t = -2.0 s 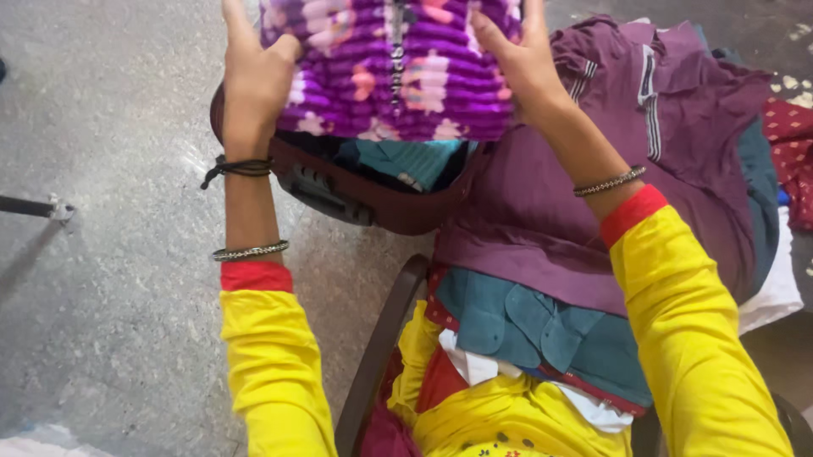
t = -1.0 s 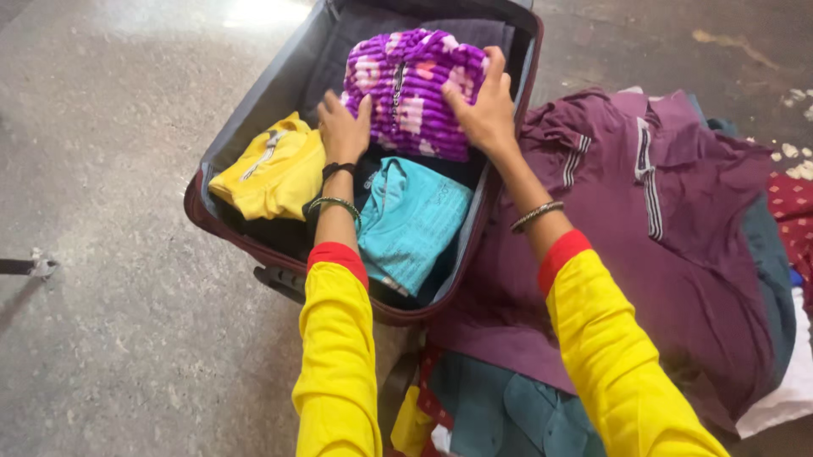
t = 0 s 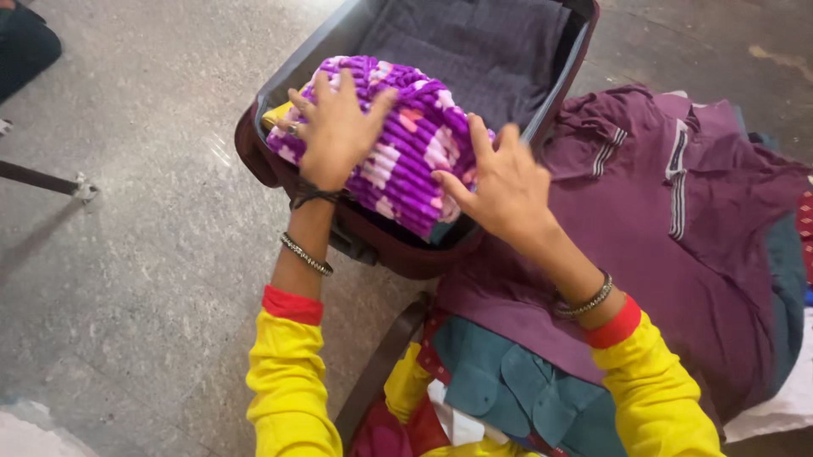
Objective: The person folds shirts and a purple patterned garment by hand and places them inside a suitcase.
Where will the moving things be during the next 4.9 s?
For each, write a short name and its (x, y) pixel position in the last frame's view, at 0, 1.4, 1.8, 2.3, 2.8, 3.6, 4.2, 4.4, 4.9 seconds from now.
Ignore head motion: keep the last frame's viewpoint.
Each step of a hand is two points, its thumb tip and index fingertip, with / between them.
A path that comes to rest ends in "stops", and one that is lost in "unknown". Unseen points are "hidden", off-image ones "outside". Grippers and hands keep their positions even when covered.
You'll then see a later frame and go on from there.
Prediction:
purple patterned fleece garment: (381, 140) (371, 154) (371, 148) (372, 147) (372, 147) (382, 138) (371, 135) (366, 126) (366, 126)
maroon polo shirt: (629, 248) (629, 248) (629, 248) (629, 248) (629, 248) (629, 248) (629, 248) (629, 248) (644, 253)
left hand: (392, 92)/(344, 65) (383, 150)/(355, 90) (386, 129)/(354, 87) (387, 132)/(356, 88) (386, 129)/(355, 86) (380, 116)/(353, 85) (366, 128)/(335, 100) (359, 143)/(331, 113) (344, 181)/(330, 147)
right hand: (442, 183)/(475, 124) (367, 205)/(380, 133) (380, 195)/(386, 144) (385, 200)/(391, 148) (390, 199)/(393, 151) (423, 227)/(425, 186) (504, 320)/(517, 290) (504, 324)/(516, 296) (507, 324)/(538, 300)

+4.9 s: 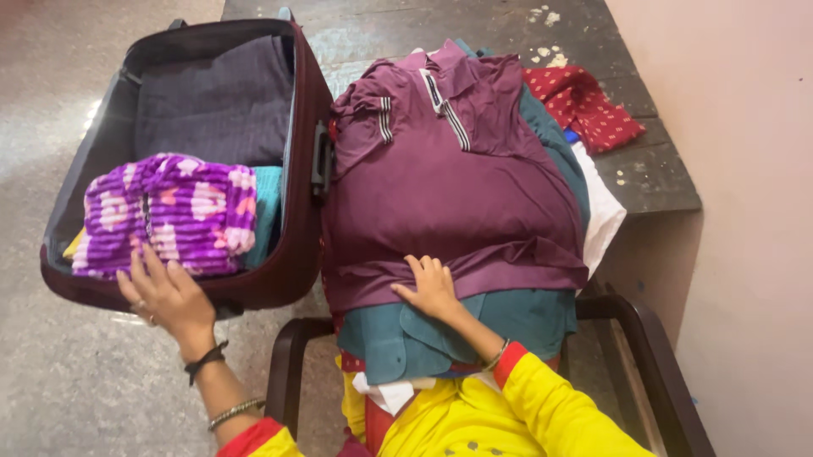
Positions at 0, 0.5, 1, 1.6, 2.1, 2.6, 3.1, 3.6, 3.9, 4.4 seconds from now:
maroon polo shirt: (455, 178) (456, 211) (455, 238) (449, 230) (454, 276) (449, 342) (456, 307) (454, 280) (457, 276) (452, 271)
left hand: (175, 260)/(147, 242) (312, 283)/(267, 255) (392, 373)/(407, 345) (336, 356)/(340, 342) (325, 427)/(336, 418) outside (436, 311)/(416, 290) (405, 241)/(412, 208) (392, 233)/(404, 207) (383, 239)/(403, 211)
right hand: (395, 288)/(408, 257) (432, 356)/(414, 337) (474, 371)/(450, 345) (565, 323)/(569, 309) (669, 360)/(684, 348) outside/(656, 424) (472, 296)/(475, 263) (472, 235)/(454, 210) (488, 224)/(465, 206) (494, 229)/(468, 208)

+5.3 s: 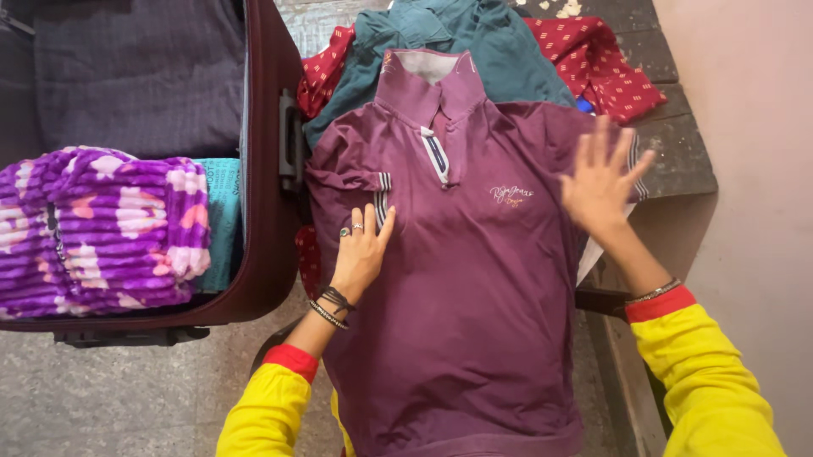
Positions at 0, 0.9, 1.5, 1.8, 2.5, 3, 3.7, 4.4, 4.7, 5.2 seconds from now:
left hand: (372, 242)/(390, 206) (375, 238)/(383, 214) (368, 228)/(375, 210) (362, 225)/(367, 219) (325, 266)/(315, 274) (429, 164)/(418, 164) (420, 118)/(417, 118) (374, 127)/(371, 118) (396, 119)/(364, 105) (371, 128)/(364, 116)
right hand: (561, 178)/(587, 134) (500, 239)/(502, 185) (499, 240)/(501, 186) (498, 240)/(501, 186) (498, 238)/(501, 184) (453, 145)/(460, 134) (438, 111)/(449, 103) (511, 109)/(514, 98) (504, 100)/(507, 92) (502, 107)/(523, 91)

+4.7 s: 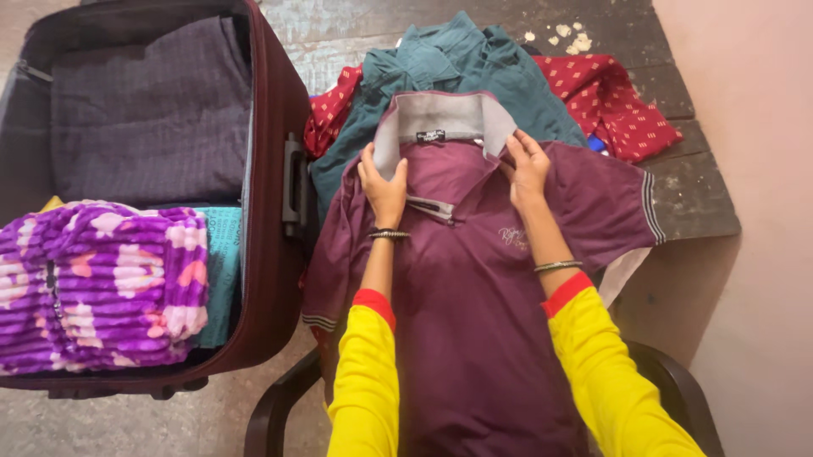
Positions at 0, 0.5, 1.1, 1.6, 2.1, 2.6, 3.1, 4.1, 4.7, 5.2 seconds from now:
maroon polo shirt: (465, 301) (465, 300) (470, 311) (476, 312) (472, 284) (463, 295) (466, 309) (467, 346) (465, 355) (473, 353)
left hand: (400, 157)/(368, 144) (375, 166)/(368, 153) (345, 177)/(339, 172) (403, 184)/(373, 179) (381, 109)/(365, 105) (440, 189)/(421, 167) (440, 249)/(423, 222) (466, 430)/(462, 394) (374, 419)/(334, 401) (360, 428)/(337, 428)
right hand: (511, 137)/(513, 128) (508, 142)/(530, 125) (567, 147)/(572, 142) (513, 162)/(533, 136) (505, 88)/(512, 83) (466, 173)/(494, 137) (476, 234)/(488, 205) (465, 417)/(466, 381) outside outside

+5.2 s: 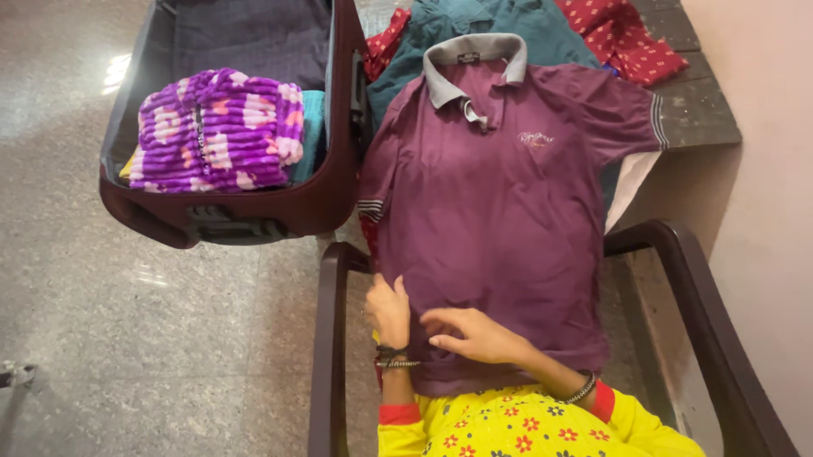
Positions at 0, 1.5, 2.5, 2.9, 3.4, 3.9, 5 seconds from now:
maroon polo shirt: (490, 218) (536, 233) (531, 97) (518, 94) stops
left hand: (400, 276)/(381, 282) (387, 231)/(375, 215) outside (423, 145)/(400, 130) (437, 193)/(393, 188) (423, 195)/(421, 188) (404, 207)/(396, 180)
right hand: (434, 342)/(424, 321) (778, 315)/(786, 305) unknown

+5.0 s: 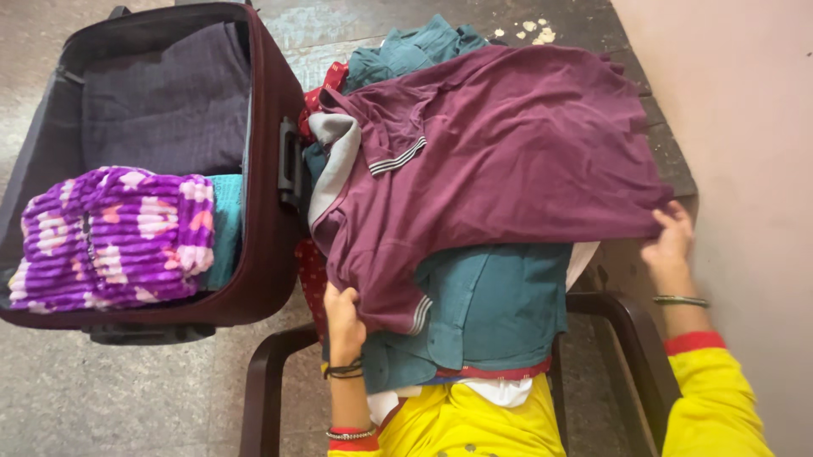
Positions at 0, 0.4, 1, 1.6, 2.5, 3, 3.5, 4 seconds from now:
maroon polo shirt: (485, 159) (496, 185) (487, 194) (484, 200) (480, 178) (476, 195) (494, 190) (505, 191)
left hand: (357, 293)/(347, 259) (314, 321)/(310, 288) (357, 336)/(332, 325) (391, 204)/(398, 202) (396, 121)/(394, 100) (368, 320)/(321, 306) (324, 329)/(315, 325) (363, 357)/(369, 349)
right hand: (655, 207)/(672, 194) (744, 230)/(762, 205) (671, 240)/(687, 218) (558, 261)/(573, 230) (569, 217)/(593, 190) (676, 206)/(709, 185) (742, 229)/(734, 206) (730, 232)/(741, 218)

